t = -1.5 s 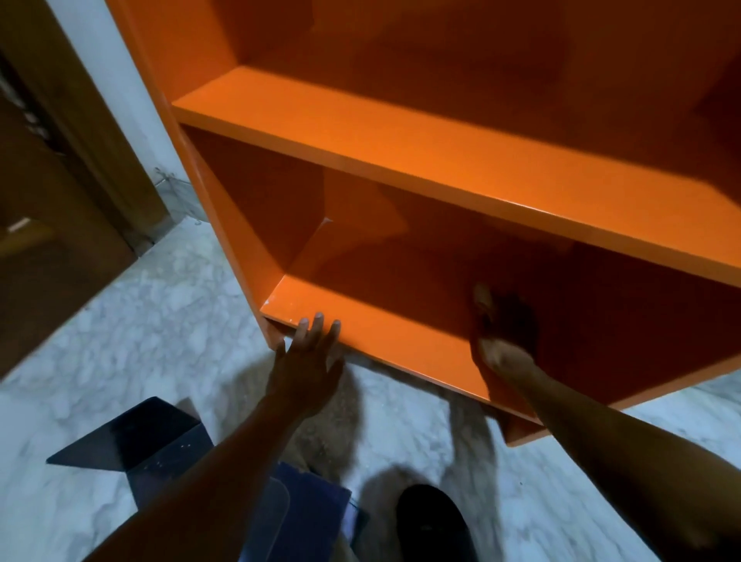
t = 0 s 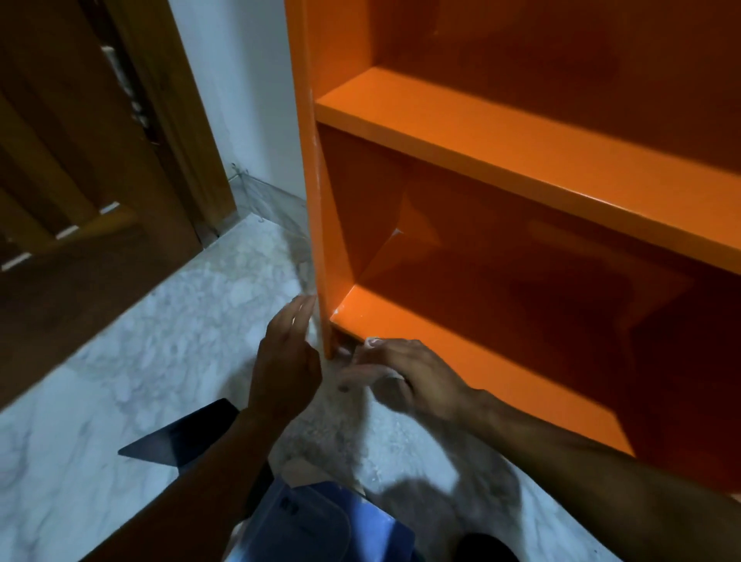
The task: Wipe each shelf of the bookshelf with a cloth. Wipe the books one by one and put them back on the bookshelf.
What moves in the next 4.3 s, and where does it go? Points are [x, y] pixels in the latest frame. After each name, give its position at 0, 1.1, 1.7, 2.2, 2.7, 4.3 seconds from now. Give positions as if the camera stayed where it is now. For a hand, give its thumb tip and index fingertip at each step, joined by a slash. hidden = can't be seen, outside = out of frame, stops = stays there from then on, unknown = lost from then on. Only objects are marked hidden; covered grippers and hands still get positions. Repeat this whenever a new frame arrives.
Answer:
white checked cloth: [361, 371] [344, 301] [378, 265] [306, 190] [349, 329] [422, 490]
blue math textbook: [318, 531] [318, 531] [318, 531] [318, 531] [318, 531] [289, 558]
left hand: [300, 347]/[307, 299] [309, 327]/[323, 285] [290, 338]/[317, 283] [295, 342]/[317, 296] [288, 365]/[310, 323] [250, 549]/[249, 551]
right hand: [376, 361]/[360, 353] [336, 321]/[345, 285] [372, 272]/[365, 275] [325, 247]/[315, 168] [354, 351]/[338, 328] [446, 485]/[401, 474]

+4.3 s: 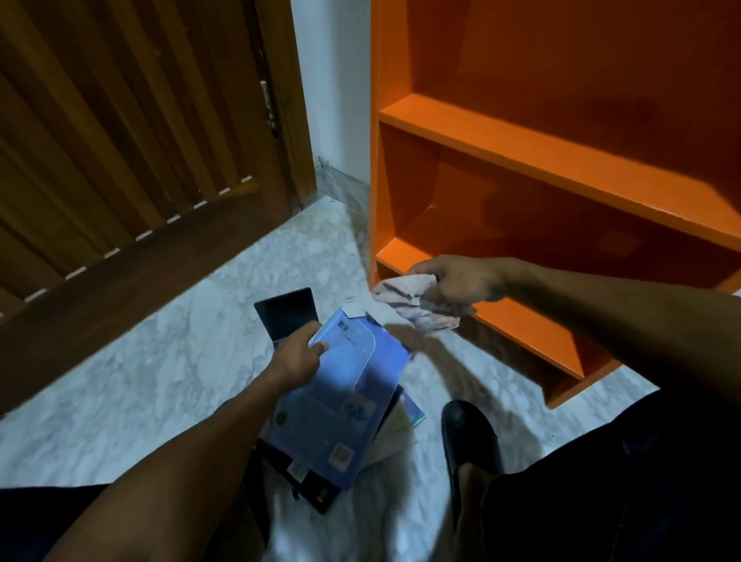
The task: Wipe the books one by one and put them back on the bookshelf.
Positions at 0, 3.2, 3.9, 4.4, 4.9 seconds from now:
white checked cloth: [415, 301] [399, 244] [346, 223] [393, 177] [418, 224]
blue math textbook: [338, 396] [307, 170] [333, 255] [332, 195] [333, 139]
left hand: [325, 343]/[325, 345] [219, 144]/[240, 136] [332, 186]/[350, 215] [318, 202]/[328, 191] [285, 152]/[297, 122]
right hand: [426, 299]/[405, 293] [381, 171]/[360, 164] [357, 245]/[319, 197] [386, 208]/[378, 149] [395, 209]/[401, 208]

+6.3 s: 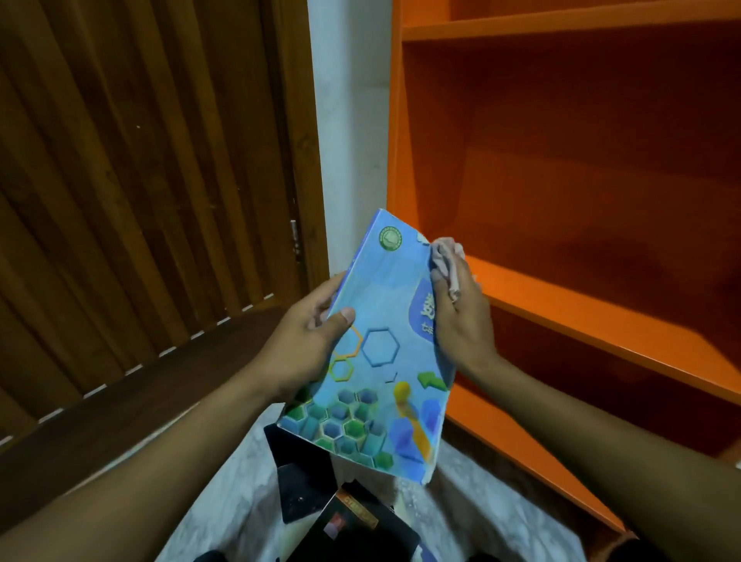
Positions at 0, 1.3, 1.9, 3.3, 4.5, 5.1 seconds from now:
white checked cloth: [448, 262] [319, 322] [383, 383] [511, 209] [421, 258] [378, 364]
blue math textbook: [376, 348] [308, 306] [330, 301] [452, 163] [451, 182] [451, 182]
left hand: [354, 309]/[364, 271] [291, 293]/[303, 270] [290, 284]/[303, 256] [428, 204]/[423, 202] [342, 412]/[338, 390] [345, 526]/[332, 485]
right hand: [431, 270]/[432, 243] [335, 330]/[321, 314] [354, 334]/[382, 293] [522, 156]/[533, 178] [422, 276]/[416, 255] [391, 370]/[375, 368]

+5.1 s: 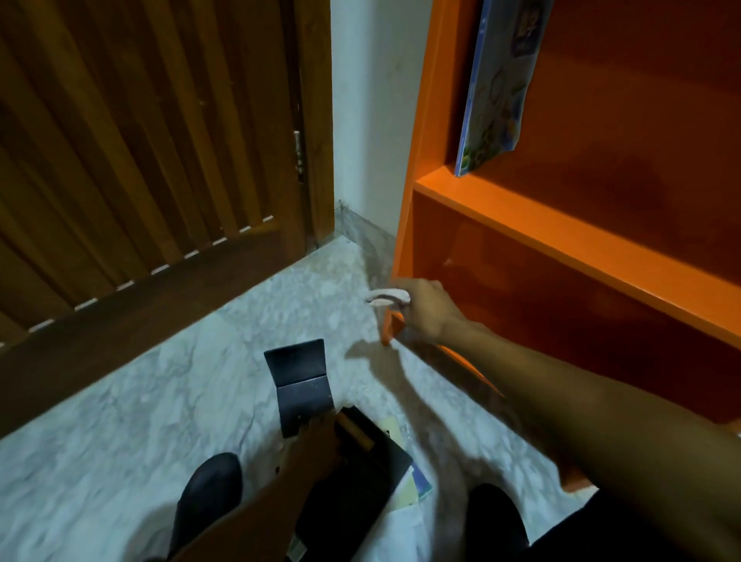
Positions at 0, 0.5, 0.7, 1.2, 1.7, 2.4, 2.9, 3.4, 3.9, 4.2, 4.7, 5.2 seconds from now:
white checked cloth: [388, 299] [383, 329] [384, 333] [413, 312] [439, 213] [333, 373] [340, 240] [322, 399] [382, 341] [399, 311] [382, 296] [341, 286]
black Cyber Law book: [353, 481] [348, 503] [348, 510] [339, 492] [366, 367] [262, 296] [361, 379] [256, 267] [271, 255] [275, 250] [302, 320] [320, 305]
left hand: [342, 445]/[330, 408] [345, 450]/[332, 423] [338, 438]/[331, 421] [325, 396]/[333, 401] [308, 252]/[328, 258] [200, 211]/[225, 215] [319, 249]/[332, 246] [192, 203]/[215, 196] [211, 201]/[224, 202] [200, 191]/[221, 188] [288, 251]/[231, 221] [282, 248]/[279, 221]
right hand: [402, 306]/[385, 302] [386, 338]/[384, 342] [386, 342]/[383, 344] [418, 312]/[403, 299] [435, 203]/[425, 183] [361, 360]/[312, 363] [331, 279]/[318, 234] [332, 386]/[313, 396] [397, 320]/[385, 316] [405, 287]/[391, 288] [339, 303]/[333, 287] [337, 291]/[318, 277]

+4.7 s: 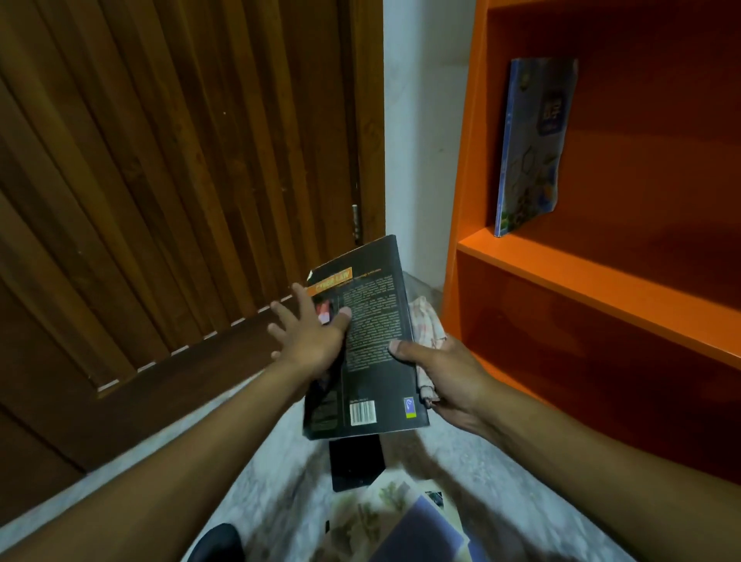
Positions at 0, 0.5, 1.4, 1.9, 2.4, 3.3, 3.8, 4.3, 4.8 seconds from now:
white checked cloth: [427, 342] [391, 332] [373, 395] [414, 272] [333, 418] [460, 294] [606, 179] [655, 174] [585, 209]
black Cyber Law book: [364, 342] [373, 337] [324, 293] [378, 382] [346, 301] [420, 234] [548, 157] [555, 146] [549, 162]
left hand: [347, 303]/[303, 279] [343, 300]/[341, 279] [273, 257]/[283, 243] [361, 308]/[376, 293] [289, 264]/[302, 250] [361, 245]/[371, 232] [511, 176]/[513, 174] [516, 181]/[504, 159] [500, 200]/[491, 186]
right hand: [389, 347]/[384, 334] [388, 336]/[372, 324] [403, 401]/[364, 390] [413, 286]/[405, 256] [369, 421]/[316, 420] [457, 262]/[452, 261] [631, 136]/[656, 131] [680, 141]/[701, 128] [590, 189]/[588, 190]

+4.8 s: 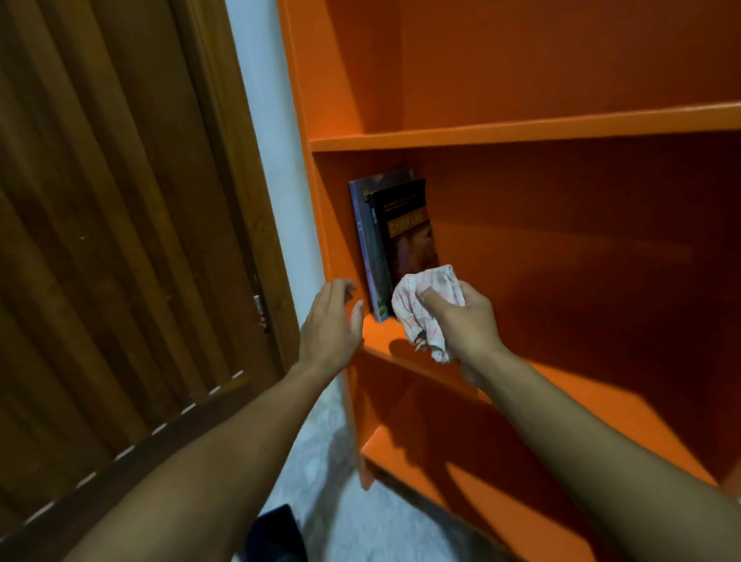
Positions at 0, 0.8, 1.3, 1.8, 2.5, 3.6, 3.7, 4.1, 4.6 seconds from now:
white checked cloth: [424, 308] [303, 458] [319, 445] [331, 410] [243, 501] [193, 511] outside [281, 557] [269, 506]
pale green and purple illustrated book: outside outside outside outside [129, 524] [111, 534] [111, 511] [78, 522] outside
left hand: [361, 300]/[352, 288] outside outside [208, 451]/[219, 440] [146, 416]/[149, 399] [154, 419]/[170, 395] [134, 416]/[147, 392] [98, 425]/[104, 406] [145, 430]/[96, 404]
right hand: [422, 292]/[423, 291] [289, 447]/[299, 455] [304, 431]/[308, 431] [336, 393]/[327, 380] [265, 516]/[227, 501] [196, 556]/[165, 532] outside [288, 496]/[271, 503] [231, 489]/[226, 470]

